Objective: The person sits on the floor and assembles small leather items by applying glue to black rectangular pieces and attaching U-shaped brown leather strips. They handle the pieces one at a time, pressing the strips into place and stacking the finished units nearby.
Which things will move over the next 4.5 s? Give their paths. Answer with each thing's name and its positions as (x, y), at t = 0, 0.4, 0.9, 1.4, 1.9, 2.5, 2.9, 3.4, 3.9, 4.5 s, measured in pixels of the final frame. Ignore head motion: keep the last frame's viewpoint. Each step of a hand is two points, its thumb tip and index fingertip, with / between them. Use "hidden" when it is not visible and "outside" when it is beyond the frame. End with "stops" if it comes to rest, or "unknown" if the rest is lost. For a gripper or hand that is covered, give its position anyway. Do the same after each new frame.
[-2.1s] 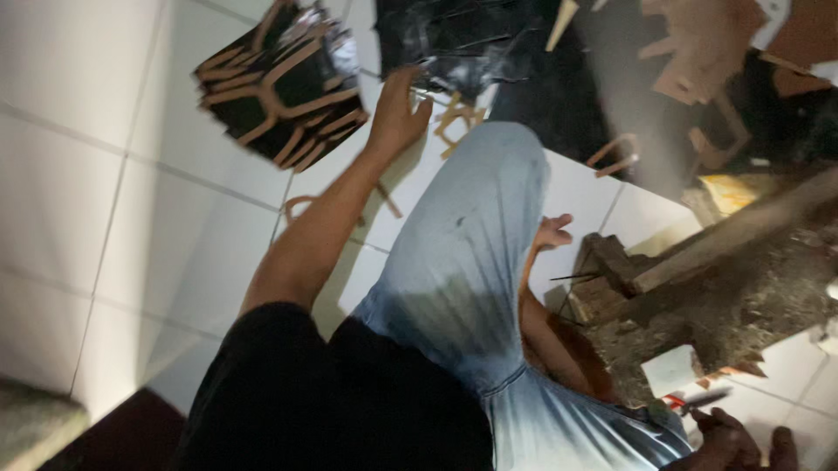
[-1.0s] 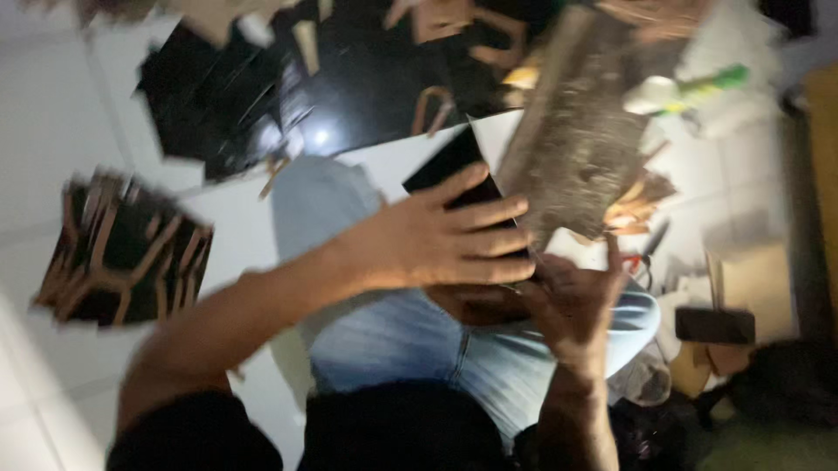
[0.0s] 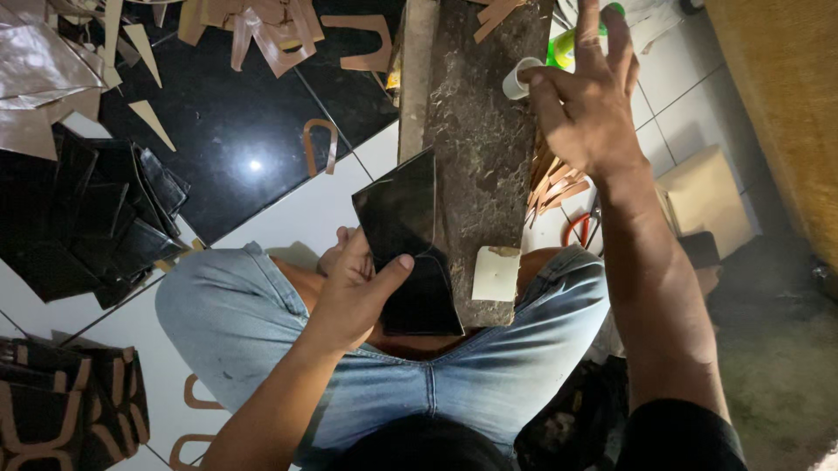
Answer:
black glossy leather panel: (410, 249) (413, 250) (416, 234) (442, 313) (456, 362) (461, 380) (458, 377) (458, 358) (455, 359) (432, 322)
left hand: (409, 261)/(407, 215) (409, 245)/(412, 207) (410, 233)/(404, 193) (437, 318)/(443, 260) (452, 373)/(466, 333) (458, 392)/(467, 338) (451, 389)/(464, 333) (444, 389)/(460, 308) (439, 383)/(445, 295) (417, 345)/(403, 268)
right hand: (544, 87)/(528, 82) (564, 76)/(569, 51) (601, 58)/(599, 34) (564, 262)/(520, 230) (578, 309)/(532, 267) (558, 371)/(518, 328) (538, 391)/(505, 345) (504, 403)/(480, 367) (511, 397)/(490, 373) (521, 422)/(506, 402)

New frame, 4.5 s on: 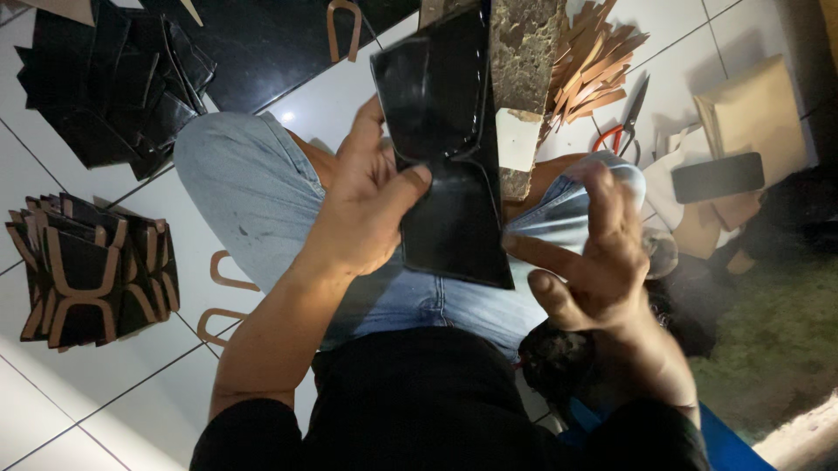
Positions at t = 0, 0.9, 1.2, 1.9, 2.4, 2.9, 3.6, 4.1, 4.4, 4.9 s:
black glossy leather panel: (443, 154) (457, 105) (446, 101) (406, 68) (399, 67) (427, 79) (405, 84) (538, 180) (496, 183) (436, 140)
left hand: (426, 177)/(415, 91) (460, 206)/(435, 98) (457, 199)/(430, 88) (431, 161)/(393, 68) (436, 159)/(387, 57) (450, 182)/(415, 81) (442, 182)/(395, 107) (335, 166)/(444, 157) (481, 246)/(478, 167) (438, 186)/(433, 113)
right hand: (529, 267)/(513, 236) (520, 219)/(505, 193) (512, 230)/(496, 208) (512, 254)/(496, 224) (534, 220)/(513, 183) (511, 223)/(496, 182) (533, 225)/(559, 147) (595, 143)/(686, 39) (566, 120)/(601, 24) outside

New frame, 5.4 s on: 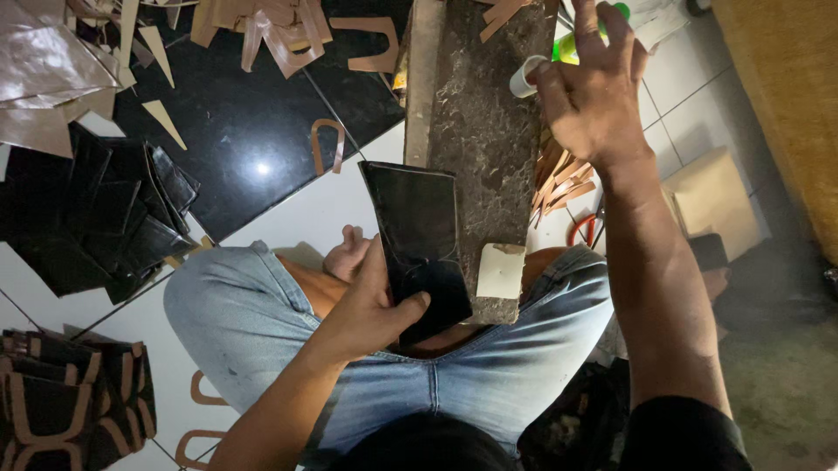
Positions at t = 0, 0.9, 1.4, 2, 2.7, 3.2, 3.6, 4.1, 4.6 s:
black glossy leather panel: (422, 251) (434, 266) (467, 300) (472, 312) (457, 316) (457, 310) (461, 305) (459, 305) (441, 298)
left hand: (425, 298)/(416, 222) (435, 327)/(427, 229) (458, 377)/(451, 265) (459, 392)/(449, 271) (445, 403)/(448, 284) (447, 395)/(453, 296) (451, 394)/(454, 289) (456, 395)/(450, 284) (442, 382)/(437, 279)
right hand: (552, 78)/(543, 78) (572, 225)/(540, 219) (578, 271)/(543, 246) (581, 318)/(543, 289) (581, 314)/(540, 272) (559, 356)/(524, 324) (542, 376)/(509, 341) (526, 381)/(496, 344) (525, 374)/(503, 351)

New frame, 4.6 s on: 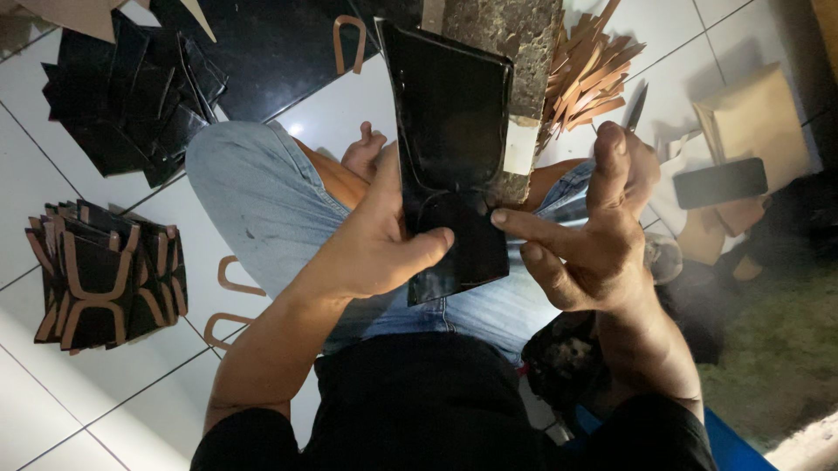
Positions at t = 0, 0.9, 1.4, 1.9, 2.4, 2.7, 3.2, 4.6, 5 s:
black glossy leather panel: (450, 167) (436, 141) (474, 123) (495, 96) (474, 111) stops
U-shaped brown leather strip: (238, 275) (238, 275) (238, 275) (238, 275) (238, 275) (238, 275) (250, 305) (105, 180) (215, 148)
left hand: (445, 242)/(446, 139) (439, 196)/(416, 101) (464, 182)/(446, 91) (463, 140)/(431, 68) (188, 215)/(197, 212) (199, 290)/(195, 294) (255, 303)/(249, 296) (141, 201)/(143, 193) (227, 171)/(233, 157)
right hand: (528, 242)/(508, 221) (537, 258)/(517, 230) (583, 229)/(567, 213) (600, 216)/(584, 202) (594, 209)/(616, 161) (589, 183)/(601, 146) (588, 184)/(602, 147) (591, 193)/(616, 157) (572, 200)/(620, 164)

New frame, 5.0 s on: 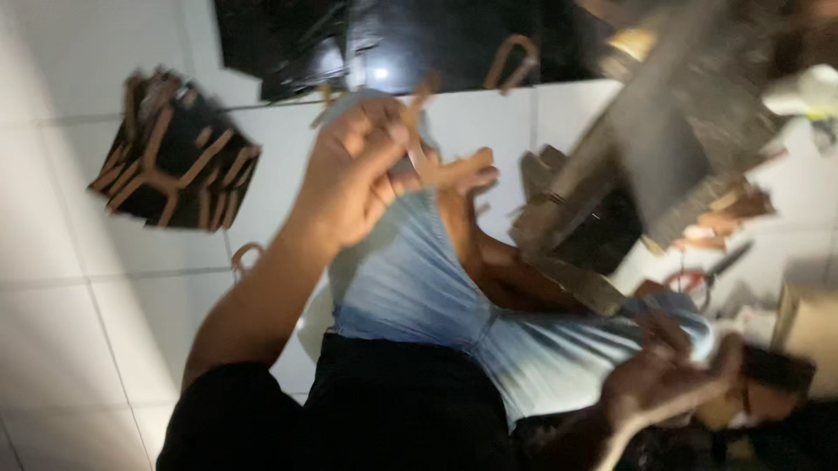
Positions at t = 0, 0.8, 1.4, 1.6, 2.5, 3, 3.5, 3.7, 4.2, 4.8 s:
U-shaped brown leather strip: (439, 141) (579, 294) (631, 268) (635, 259) (666, 198) (658, 195) (655, 194) (656, 189) (671, 185) (668, 187)
left hand: (394, 129)/(404, 116) (540, 310)/(565, 281) (596, 268)/(616, 244) (599, 257)/(620, 233) (632, 190)/(638, 174) (627, 190)/(631, 174) (623, 190)/(624, 174) (624, 186)/(623, 169) (606, 239)/(627, 210) (603, 238)/(620, 210)
right hand: (670, 329)/(739, 329) (569, 331)/(686, 321) (632, 301)/(723, 294) (634, 296)/(723, 285) (664, 232)/(753, 209) (654, 229)/(745, 209) (616, 228)/(736, 204) (617, 226)/(737, 201) (679, 182)/(750, 148) (676, 146)/(696, 138)

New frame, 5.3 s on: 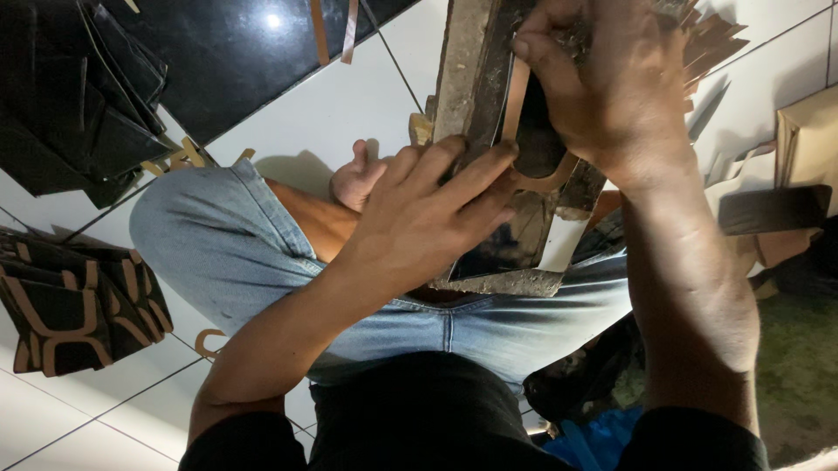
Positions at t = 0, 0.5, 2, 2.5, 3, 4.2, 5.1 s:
black glossy leather panel: (524, 177) (524, 177) (520, 155) (512, 163) stops
U-shaped brown leather strip: (547, 128) (543, 129) (522, 124) (529, 113) stops
U-shaped brown leather strip: (334, 26) (334, 26) (334, 26) (331, 20) (330, 17) (503, 260) (502, 235)
left hand: (503, 219)/(503, 183) (506, 212)/(507, 170) (537, 234)/(519, 199) (364, 75)/(347, 32) outside (493, 244)/(491, 208) (490, 201)/(468, 178)
right hand: (530, 43)/(551, 28) (531, 64)/(583, 5) (592, 115)/(684, 54) (662, 152)/(738, 111) (700, 252)/(702, 227) (550, 247)/(610, 196) (539, 212)/(608, 170)

